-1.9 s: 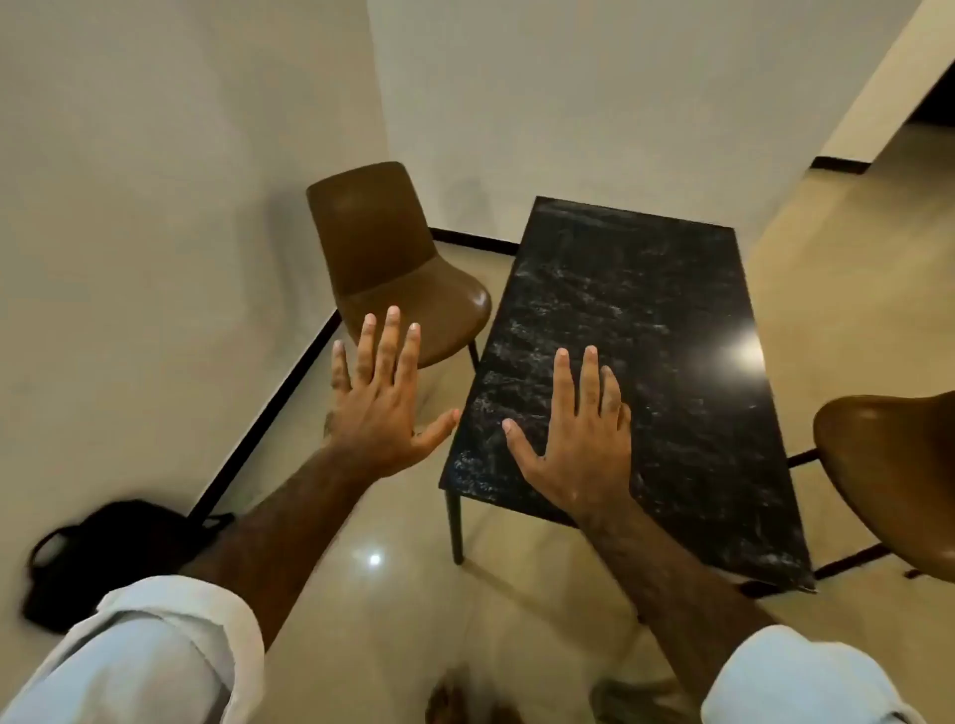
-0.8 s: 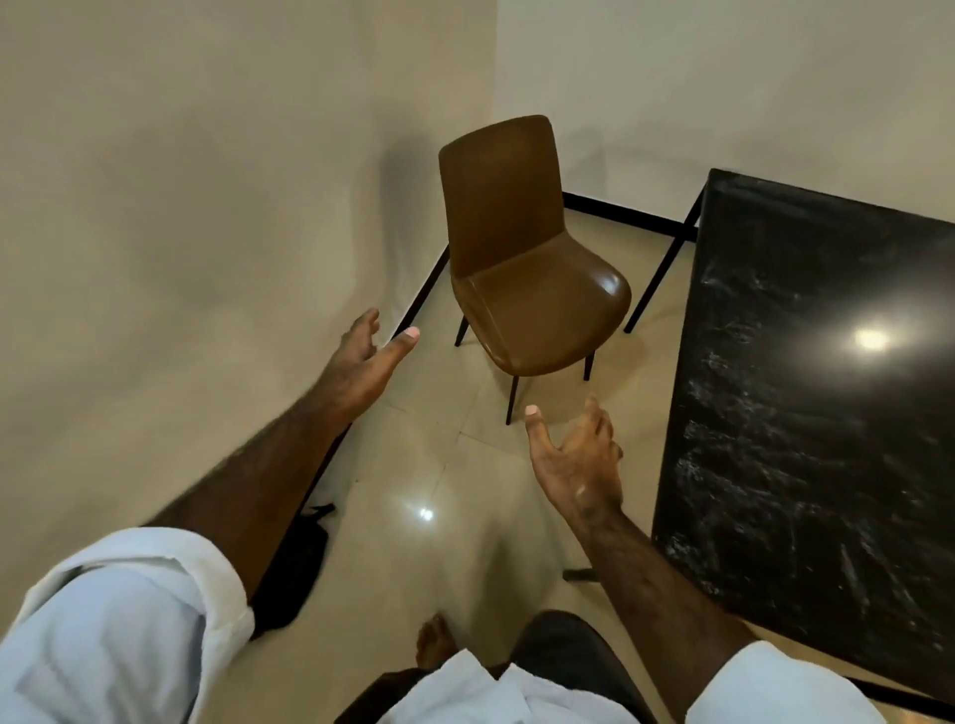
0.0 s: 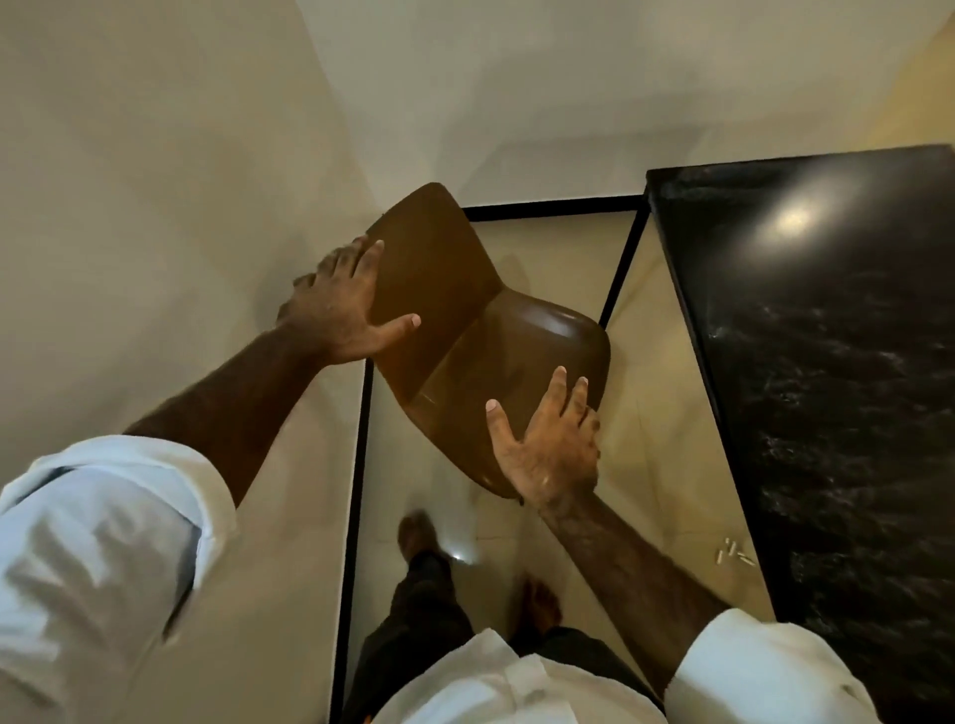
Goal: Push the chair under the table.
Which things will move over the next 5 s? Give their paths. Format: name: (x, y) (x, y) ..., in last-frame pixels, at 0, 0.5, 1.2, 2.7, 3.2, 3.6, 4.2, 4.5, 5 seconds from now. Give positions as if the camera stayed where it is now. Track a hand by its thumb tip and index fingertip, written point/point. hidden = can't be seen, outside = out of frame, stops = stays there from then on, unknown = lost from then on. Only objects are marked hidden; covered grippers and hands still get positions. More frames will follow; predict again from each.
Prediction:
brown leather chair: (466, 340) (466, 340) (454, 354) (543, 444) (568, 444) (574, 443) (582, 450) (600, 464) (600, 464)
left hand: (420, 317)/(376, 237) (445, 201)/(451, 140) (455, 229)/(453, 207) (516, 338)/(501, 331) (536, 332)/(525, 329) (560, 320)/(551, 318) (574, 327)/(565, 315) (643, 381)/(676, 350) outside
right hand: (490, 403)/(567, 368) (446, 285)/(508, 307) (394, 320)/(379, 340) (533, 470)/(523, 481) (555, 469)/(548, 479) (574, 457)/(569, 466) (597, 470)/(586, 478) (645, 531)/(665, 575) outside

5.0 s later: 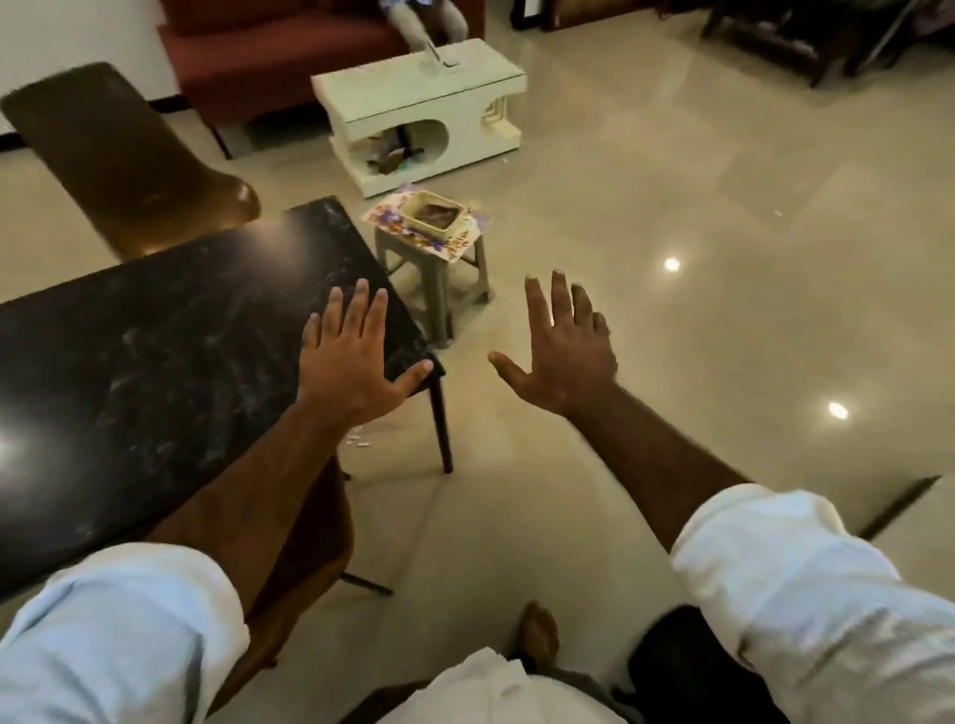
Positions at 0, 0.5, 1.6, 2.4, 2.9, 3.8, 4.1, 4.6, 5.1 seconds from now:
left hand: (433, 361)/(379, 285) (576, 286)/(541, 205) (530, 119)/(482, 87) (450, 55)/(401, 39) (407, 45)/(363, 37) (261, 29)/(216, 30) (212, 33)/(171, 40) (134, 46)/(108, 71) (74, 71)/(124, 122)
right hand: (492, 353)/(538, 280) (617, 285)/(666, 220) (551, 108)/(557, 69) (455, 40)/(441, 8) (406, 30)/(381, 4) (256, 16)/outside (200, 17)/outside (115, 37)/(66, 20) (56, 80)/outside

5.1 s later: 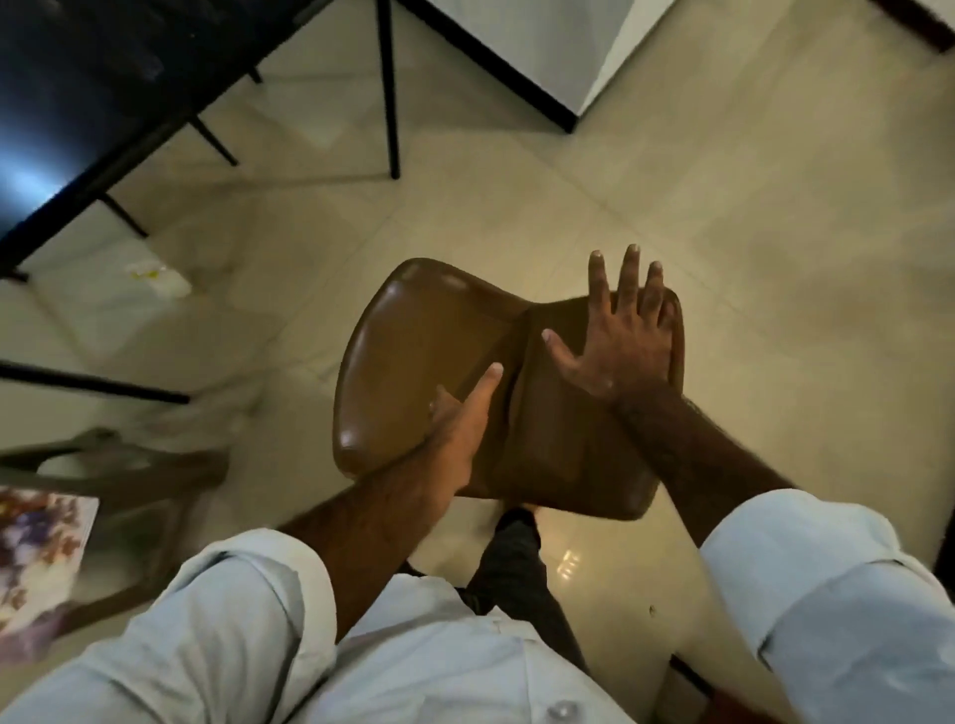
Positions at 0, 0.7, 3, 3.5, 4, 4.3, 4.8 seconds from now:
brown leather chair: (515, 396) (521, 393) (322, 227) (295, 219) (303, 228) stops
left hand: (504, 355)/(447, 373) (563, 448)/(552, 483) unknown
right hand: (543, 333)/(604, 254) (588, 326)/(607, 304) (388, 144)/(409, 151) (346, 129)/(370, 135) (355, 133)/(375, 138) (356, 137)/(380, 146) (364, 138)/(386, 142)

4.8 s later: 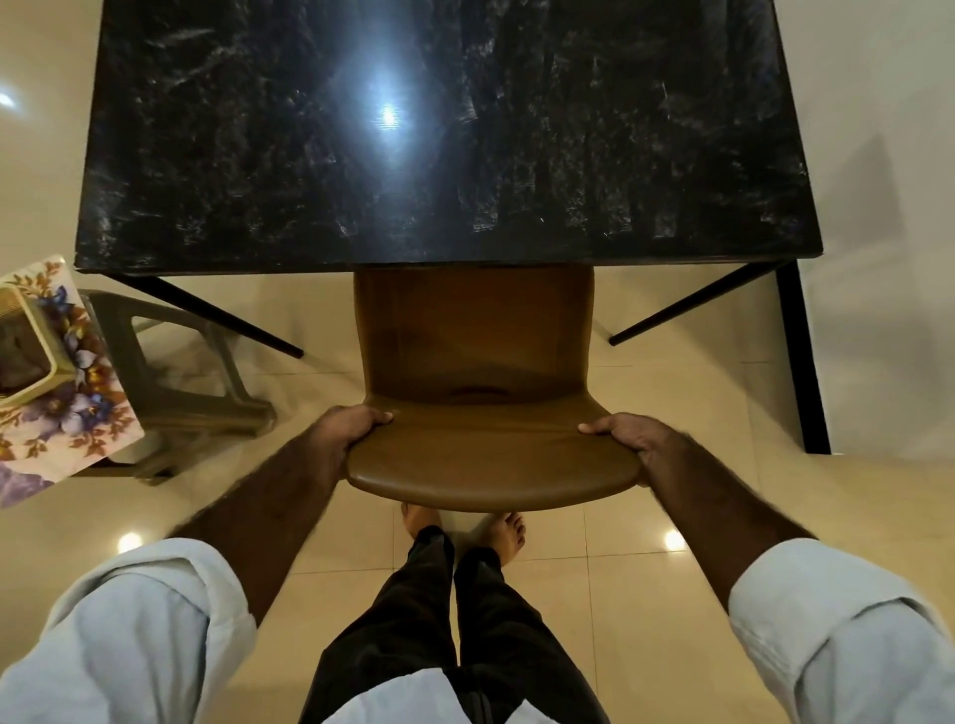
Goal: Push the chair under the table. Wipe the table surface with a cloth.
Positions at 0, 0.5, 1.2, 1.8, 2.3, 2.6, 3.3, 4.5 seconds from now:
brown leather chair: (480, 393) (483, 392) (330, 331) stops
left hand: (393, 422)/(381, 432) (396, 415)/(380, 410) (108, 558)/outside outside outside outside outside outside
right hand: (581, 437)/(600, 447) (567, 420)/(600, 419) (154, 541)/(156, 401) outside outside outside outside outside

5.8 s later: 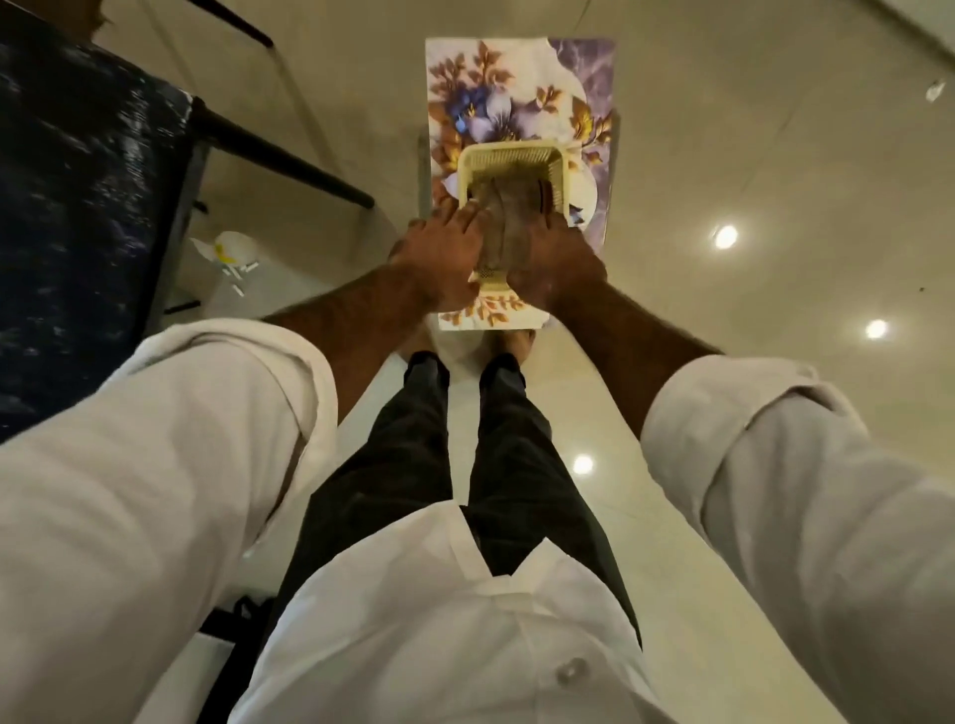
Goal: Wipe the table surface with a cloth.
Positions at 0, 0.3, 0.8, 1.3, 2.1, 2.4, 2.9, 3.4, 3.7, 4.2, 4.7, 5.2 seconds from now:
brown cloth: (507, 216) (515, 212) (514, 211) (211, 209) outside (60, 263) outside outside (82, 166) outside (6, 148) (53, 364)
left hand: (475, 287)/(479, 206) (487, 260)/(498, 195) (497, 226)/(502, 218) (176, 237)/(182, 206) outside outside outside outside outside outside outside outside
right hand: (515, 272)/(529, 230) (524, 271)/(527, 225) (511, 216)/(527, 208) (226, 243)/(187, 204) outside (46, 343)/outside outside outside (63, 248)/outside outside outside (56, 444)/outside

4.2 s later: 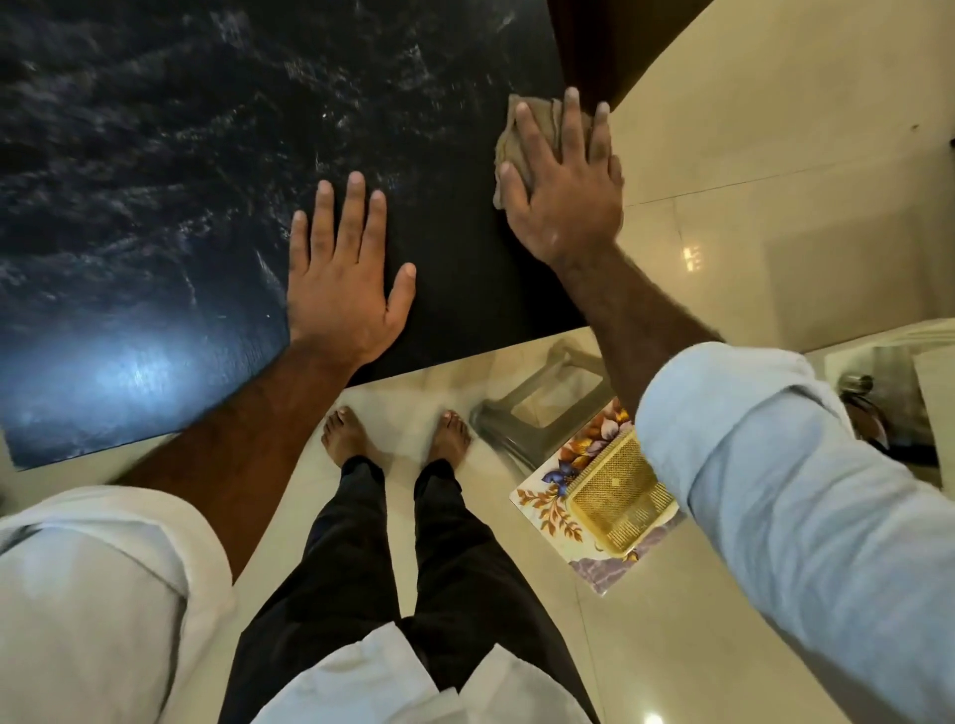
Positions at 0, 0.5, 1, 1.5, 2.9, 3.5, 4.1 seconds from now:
brown cloth: (549, 152) (514, 236) (370, 337) (263, 278) (140, 305) (106, 294) (72, 380)
left hand: (404, 260)/(365, 188) (334, 266)/(290, 202) (226, 277)/(179, 212) (154, 293)/(108, 224) (37, 308)/outside outside (130, 370)/(85, 293)
right hand: (504, 160)/(535, 99) (454, 258)/(474, 187) (314, 383)/(319, 308) (205, 309)/(212, 235) (79, 337)/(82, 259) (36, 331)/(49, 253) (193, 301)/(223, 250)

